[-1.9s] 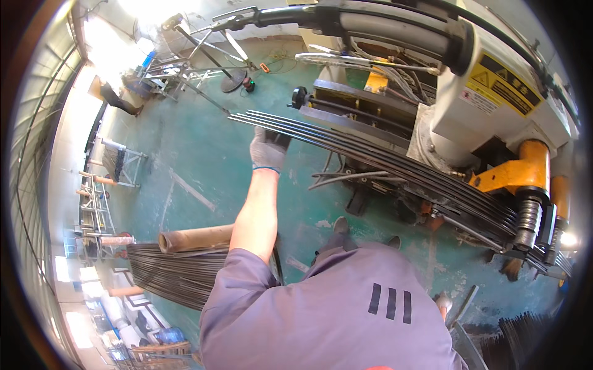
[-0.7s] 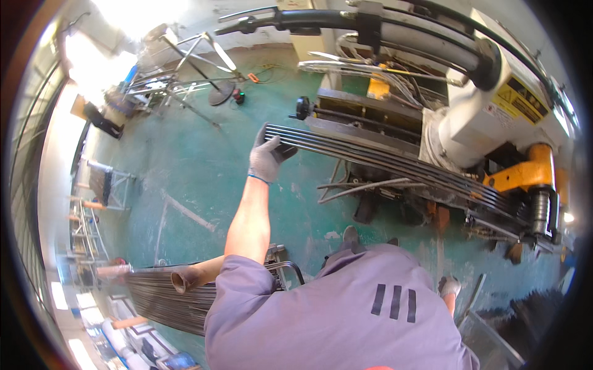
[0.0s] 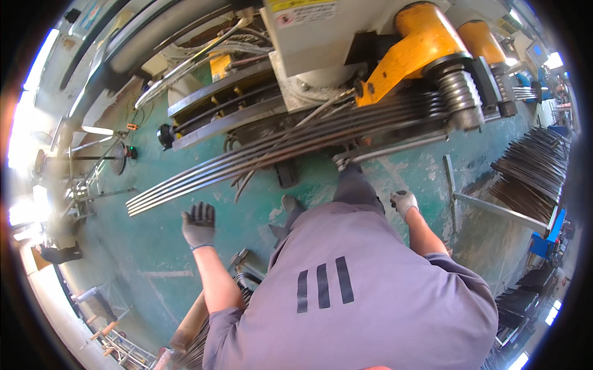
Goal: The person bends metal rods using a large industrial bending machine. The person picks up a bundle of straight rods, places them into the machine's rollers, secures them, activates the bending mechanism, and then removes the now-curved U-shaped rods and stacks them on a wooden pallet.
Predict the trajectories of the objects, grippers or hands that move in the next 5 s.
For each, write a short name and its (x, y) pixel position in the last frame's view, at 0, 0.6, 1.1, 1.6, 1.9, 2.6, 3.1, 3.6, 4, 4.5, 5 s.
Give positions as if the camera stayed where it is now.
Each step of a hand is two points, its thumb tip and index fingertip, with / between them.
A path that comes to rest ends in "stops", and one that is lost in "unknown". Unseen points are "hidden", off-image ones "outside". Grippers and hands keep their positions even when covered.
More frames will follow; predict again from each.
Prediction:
bundle of metal rods: (343, 127) (343, 127) (343, 127) (343, 127) (355, 97) (422, 91) (424, 90) (423, 91) (422, 89) (422, 88) (417, 92)
left hand: (180, 213)/(193, 204) (298, 169)/(297, 161) (295, 173)/(298, 159) (264, 166)/(276, 153) (250, 163)/(263, 130) unknown
right hand: (392, 194)/(393, 198) (411, 165)/(411, 166) (415, 202)/(413, 205) (455, 134)/(455, 127) (475, 116)/(469, 108) (478, 88)/(476, 80) (480, 83)/(480, 75) (478, 82)/(479, 76) (476, 82)/(476, 75) (476, 81)/(475, 75) (452, 93)/(449, 86)

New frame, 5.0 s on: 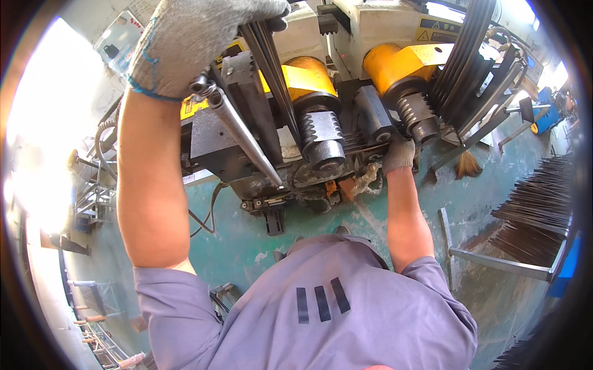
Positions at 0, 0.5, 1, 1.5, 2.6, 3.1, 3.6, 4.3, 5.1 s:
bundle of metal rods: (354, 142) (354, 143) (357, 141) (353, 156) (238, 326) (238, 322) (238, 308) (234, 316) (261, 351)
bundle of U-shaped metal rods: hidden hidden hidden hidden (219, 314) (219, 314) (219, 314) (228, 321) (258, 351)
left hand: outside (295, 2)/outside (294, 0)/outside outside (200, 348)/(197, 349) (222, 354)/(220, 356) (240, 339)/(244, 343) (252, 339)/(249, 330) (272, 349)/(269, 347)
right hand: (387, 136)/(383, 129) (386, 136)/(383, 127) (386, 135)/(383, 127) (392, 132)/(392, 126) (233, 258)/(238, 246) (222, 292)/(222, 288) (227, 290)/(228, 276) (216, 296)/(215, 293) (241, 332)/(247, 332)

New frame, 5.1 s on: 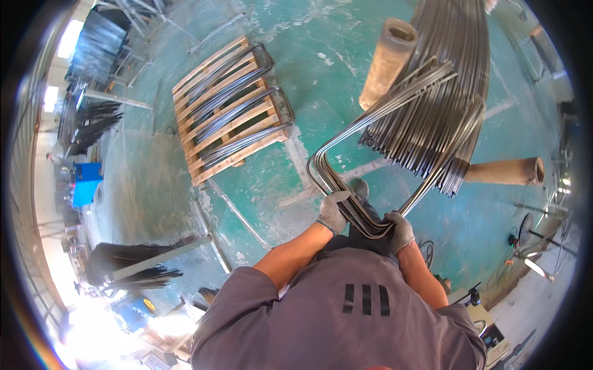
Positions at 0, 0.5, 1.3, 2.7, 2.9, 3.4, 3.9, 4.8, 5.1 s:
bundle of metal rods: (354, 213) (335, 199) (184, 206) (151, 168) (159, 164) (174, 166) (178, 164) (178, 164) hidden
bundle of U-shaped metal rods: (359, 208) (341, 195) (195, 199) (153, 168) (161, 164) (177, 166) (182, 164) (182, 164) hidden
left hand: (345, 193)/(351, 190) (344, 198)/(340, 191) (201, 207)/(201, 192) (159, 171)/(158, 169) (166, 170)/(165, 169) (179, 170)/(178, 169) (184, 176)/(186, 173) (219, 162)/(225, 156) (263, 130)/(267, 128)
right hand: (389, 213)/(381, 214) (428, 161)/(431, 165) (357, 186)/(352, 195) (207, 151)/(207, 153) (212, 150)/(211, 153) (226, 158)/(227, 159) (210, 170)/(218, 174) (301, 183)/(314, 191) (363, 160)/(384, 173)

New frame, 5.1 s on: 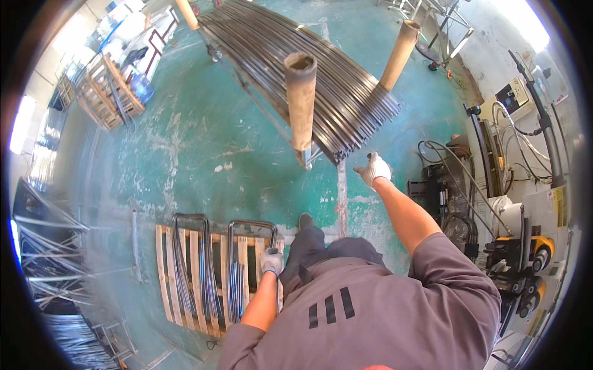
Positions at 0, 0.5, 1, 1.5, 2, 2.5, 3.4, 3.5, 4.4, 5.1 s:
bundle of metal rods: hidden hidden hidden (303, 75) (313, 68) (311, 64) (375, 141) (382, 146) (512, 223) (519, 233)
left hand: (278, 253)/(276, 249) (273, 223)/(268, 220) (330, 162)/(327, 157) (347, 143)/(345, 140) (347, 129)/(345, 126) (348, 124)/(348, 122) (374, 117)/(375, 119) (376, 112)/(377, 115) (526, 134)/(525, 138) (519, 155)/(519, 162)
right hand: (356, 168)/(371, 156) (341, 127)/(359, 118) (346, 130)/(356, 122) (351, 129)/(353, 131) (360, 113)/(363, 116) (358, 107)/(362, 111) (434, 239)/(436, 242) (437, 246)/(438, 248) (487, 300)/(487, 297) (512, 288)/(510, 286)

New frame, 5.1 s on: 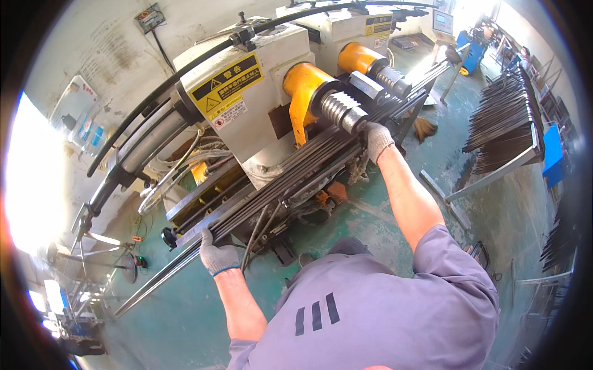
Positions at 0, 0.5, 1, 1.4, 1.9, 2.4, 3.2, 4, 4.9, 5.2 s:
bundle of metal rods: (301, 169) (305, 163) (304, 165) (308, 146) (300, 164) (217, 209) (189, 240) (217, 211) (313, 148) (313, 148)
left hand: (201, 229)/(209, 223) (206, 217)/(213, 207) (234, 199)/(240, 191) (208, 222)/(213, 215) (247, 198)/(253, 189) (157, 281)/(160, 270) (145, 288)/(149, 279) (146, 282)/(146, 275) (230, 271)/(236, 263) (276, 238)/(273, 234)
right hand: (361, 122)/(357, 124) (355, 134)/(350, 133) (363, 128)/(357, 136) (386, 161)/(380, 171) (362, 171)/(363, 180) (388, 200)/(389, 205) (372, 221)/(372, 225) (374, 233)/(375, 237) (369, 199)/(372, 202) (374, 190)/(377, 192)

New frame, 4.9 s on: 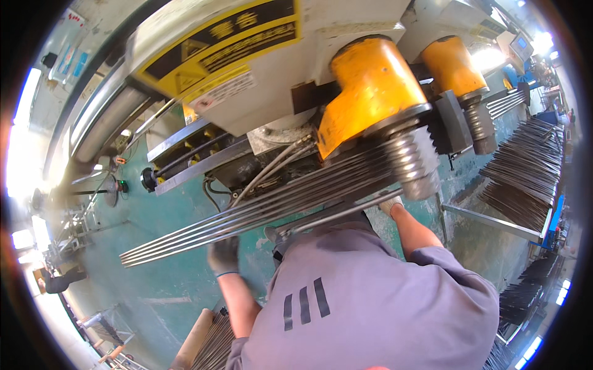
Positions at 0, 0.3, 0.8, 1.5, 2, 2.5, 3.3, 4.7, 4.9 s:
bundle of metal rods: (334, 183) (334, 183) (334, 183) (334, 183) (435, 155) (442, 155) (448, 161) (440, 166) (442, 164)
left hand: (209, 243)/(216, 234) (264, 227)/(263, 221) (258, 217)/(262, 208) (217, 233)/(232, 216) (110, 258)/(127, 196) unknown
right hand: (375, 197)/(377, 199) (385, 187)/(386, 189) (385, 238)/(387, 240) (416, 184)/(416, 179) (449, 135)/(438, 125) (438, 108)/(439, 99) (444, 113)/(441, 103) (423, 118)/(420, 111) (425, 118)/(420, 114)

